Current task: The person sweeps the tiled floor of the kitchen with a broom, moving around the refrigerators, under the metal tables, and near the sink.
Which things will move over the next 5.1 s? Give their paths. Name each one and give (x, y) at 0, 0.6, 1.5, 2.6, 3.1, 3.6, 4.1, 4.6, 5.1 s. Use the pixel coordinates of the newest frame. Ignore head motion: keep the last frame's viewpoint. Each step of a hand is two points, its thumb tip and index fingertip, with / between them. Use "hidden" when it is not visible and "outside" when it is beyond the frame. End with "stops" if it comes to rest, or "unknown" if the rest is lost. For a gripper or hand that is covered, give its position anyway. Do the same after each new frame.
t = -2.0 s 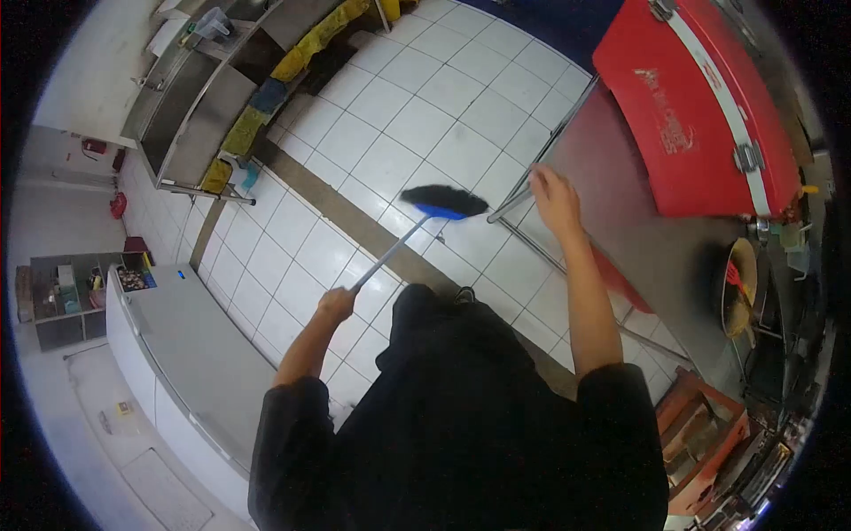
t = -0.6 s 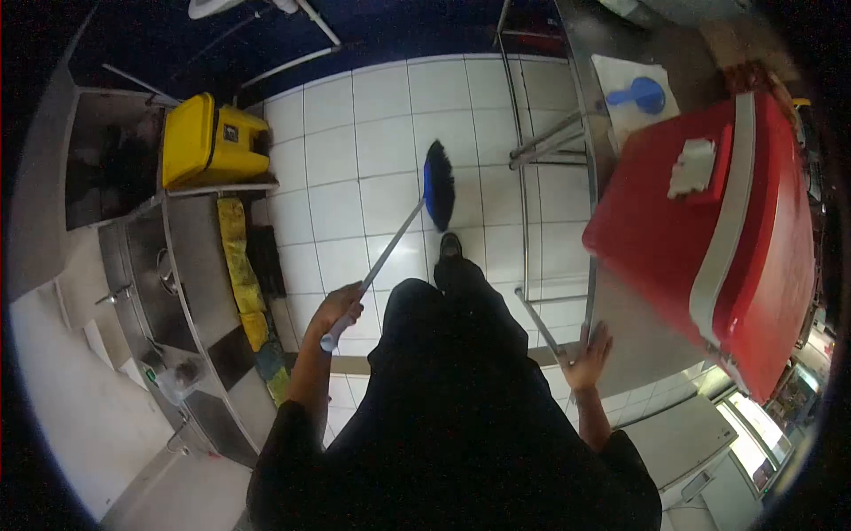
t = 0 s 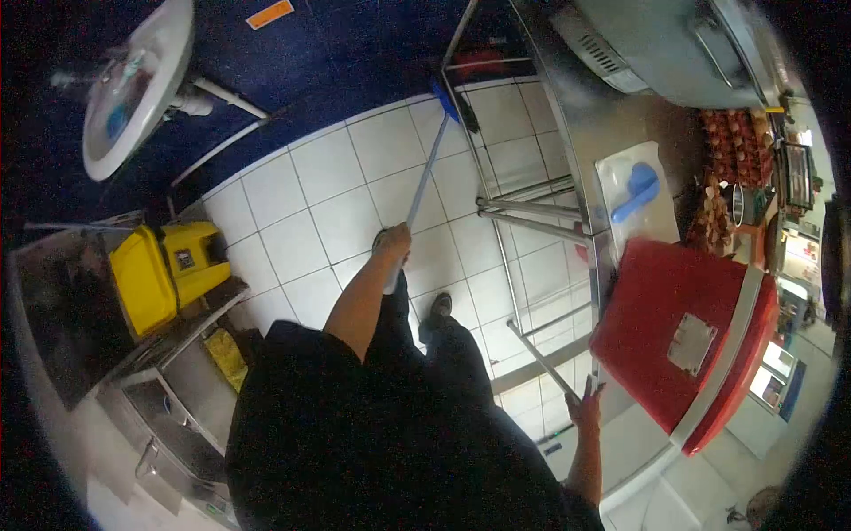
blue broom with black bristles: (429, 165) (366, 239) (487, 150) (457, 170) (450, 277) (464, 306) (393, 356) (458, 320) (486, 269)
left hand: (412, 239)/(411, 241) (267, 375)/(262, 370) (443, 178)/(449, 168) (453, 246)/(454, 234) (396, 338)/(394, 324) (427, 359)/(422, 344) (336, 434)/(335, 422) (380, 346)/(370, 345) (449, 306)/(441, 305)
right hand: (568, 393)/(594, 374) (559, 178)/(573, 152) (566, 144)/(586, 113) (527, 250)/(551, 226) (467, 434)/(483, 426) (464, 448)/(473, 443) (461, 440)/(467, 434) (403, 416)/(418, 402) (410, 409)/(424, 399)

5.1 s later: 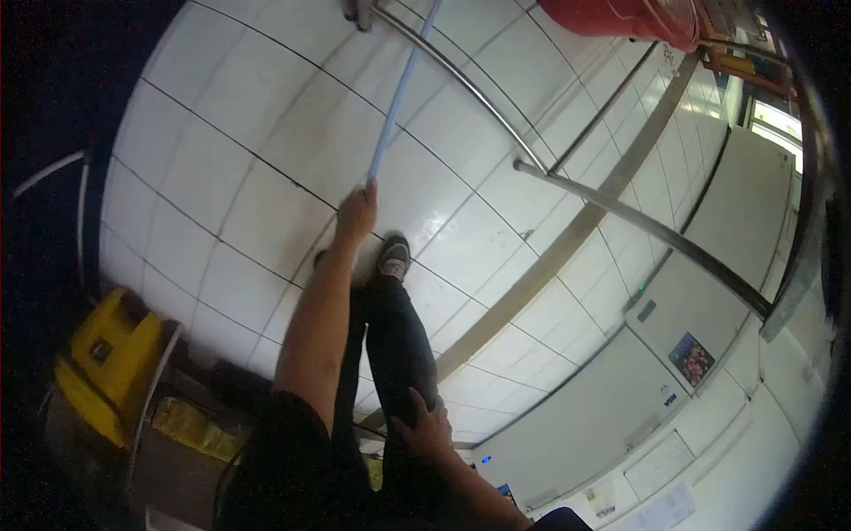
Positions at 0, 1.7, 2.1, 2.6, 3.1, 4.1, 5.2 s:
blue broom with black bristles: (403, 86) (89, 278) (133, 375) hidden (120, 426) (235, 487) (62, 333)
left hand: (374, 190)/(365, 196) (161, 379)/(170, 389) (257, 506)/(312, 509) (43, 364)/(55, 359) (137, 526)/outside (251, 495)/(268, 484) unknown
right hand: (399, 418)/(417, 387) (530, 243)/(509, 230) unknown

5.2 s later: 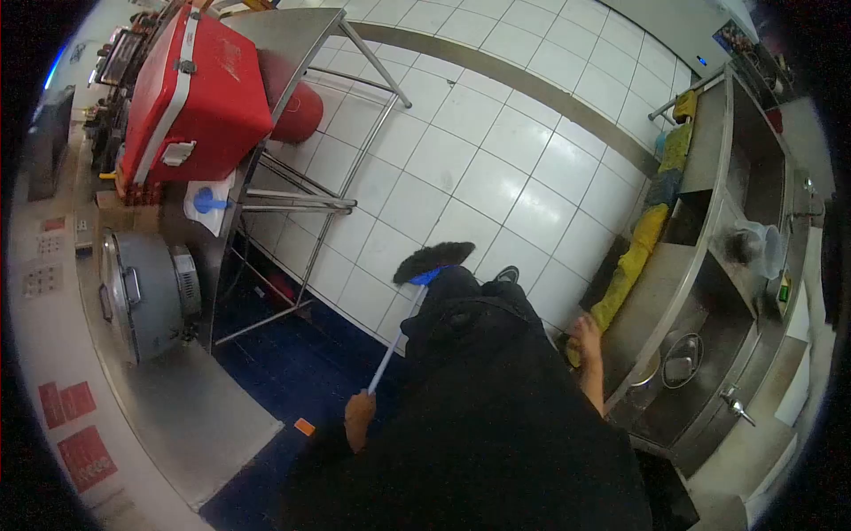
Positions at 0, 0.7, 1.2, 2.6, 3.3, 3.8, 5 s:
blue broom with black bristles: (403, 325) (424, 145) (329, 272) (515, 46) outside (606, 37) (643, 24)
left hand: (371, 393)/(365, 396) (401, 211)/(400, 195) (330, 295)/(330, 299) (489, 52)/(489, 57) outside (572, 18)/(574, 29) (615, 8)/(618, 15)
right hand: (580, 317)/(582, 311) (557, 297)/(577, 290) (526, 270)/(540, 264) (527, 172)/(538, 185) (520, 155)/(527, 163) (614, 128)/(616, 140) (656, 95)/(654, 106)

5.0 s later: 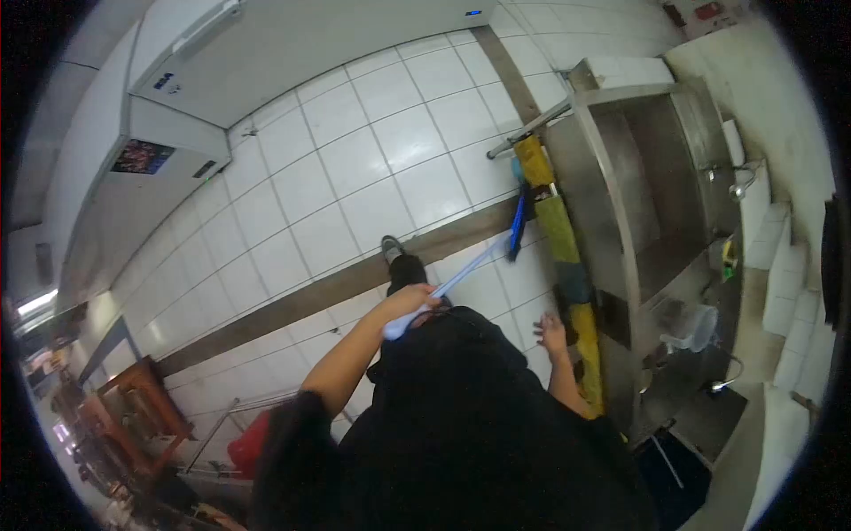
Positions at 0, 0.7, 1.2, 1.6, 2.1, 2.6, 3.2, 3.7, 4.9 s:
blue broom with black bristles: (475, 263) (408, 200) (417, 157) (410, 175) (414, 152) (418, 141) (466, 136) (496, 155) (488, 157)
left hand: (436, 299)/(443, 293) (363, 270)/(360, 253) (404, 237)/(390, 230) (410, 247)/(399, 243) (411, 214)/(400, 211) (406, 200)/(396, 199) (398, 150)/(391, 165) (455, 167)/(453, 174) (467, 192)/(457, 187)
right hand: (539, 317)/(540, 312) (551, 264)/(553, 260) (591, 155)/(611, 142) (584, 138)/(597, 127) stops

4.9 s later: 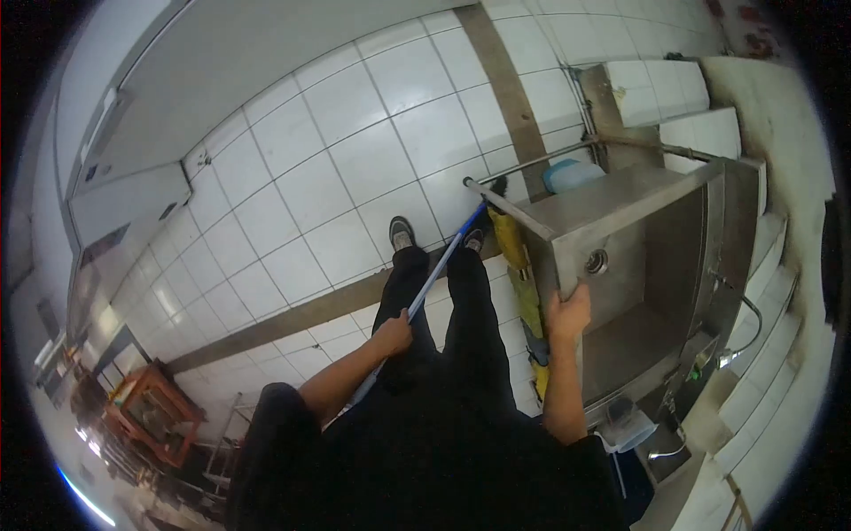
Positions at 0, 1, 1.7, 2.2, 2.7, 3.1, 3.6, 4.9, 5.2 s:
blue broom with black bristles: (440, 267) (360, 341) (539, 159) (399, 190) (316, 209) (496, 92) (549, 76) (525, 79) (474, 84)
left hand: (408, 325)/(400, 307) (363, 381)/(360, 371) (535, 175)/(532, 169) (365, 241)/(362, 237) (304, 306)/(295, 287) (402, 132)/(397, 119) (482, 29)/(482, 29) (452, 28)/(447, 31) (382, 35)/(377, 35)
right hand: (555, 287)/(575, 277) (562, 300)/(582, 284) (559, 292)/(577, 276) (557, 293)/(576, 275) (561, 292)/(581, 275) (572, 294)/(587, 281) (568, 296)/(588, 297) (571, 296)/(580, 296) (576, 295)/(586, 296)

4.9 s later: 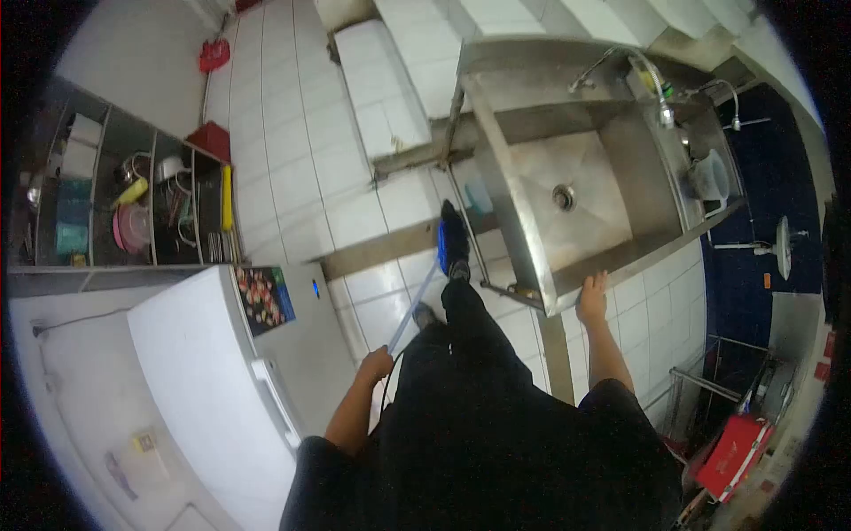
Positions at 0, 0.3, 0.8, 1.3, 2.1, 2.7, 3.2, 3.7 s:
blue broom with black bristles: (419, 296) (419, 321) (404, 322) (411, 273) (456, 444) (467, 341) (542, 467) (532, 500)
left hand: (387, 356)/(386, 354) (384, 388)/(381, 387) (380, 388)/(375, 390) (400, 306)/(397, 312) (509, 471)/(520, 477) (480, 382)/(481, 387) (584, 477)/(592, 475) (581, 485)/(581, 478)
right hand: (586, 289)/(588, 279) (586, 288)/(589, 278) (585, 291)/(587, 279) (581, 300)/(583, 279) (575, 300)/(560, 280) (576, 305)/(565, 283) (548, 365)/(531, 365) (481, 367)/(454, 368)

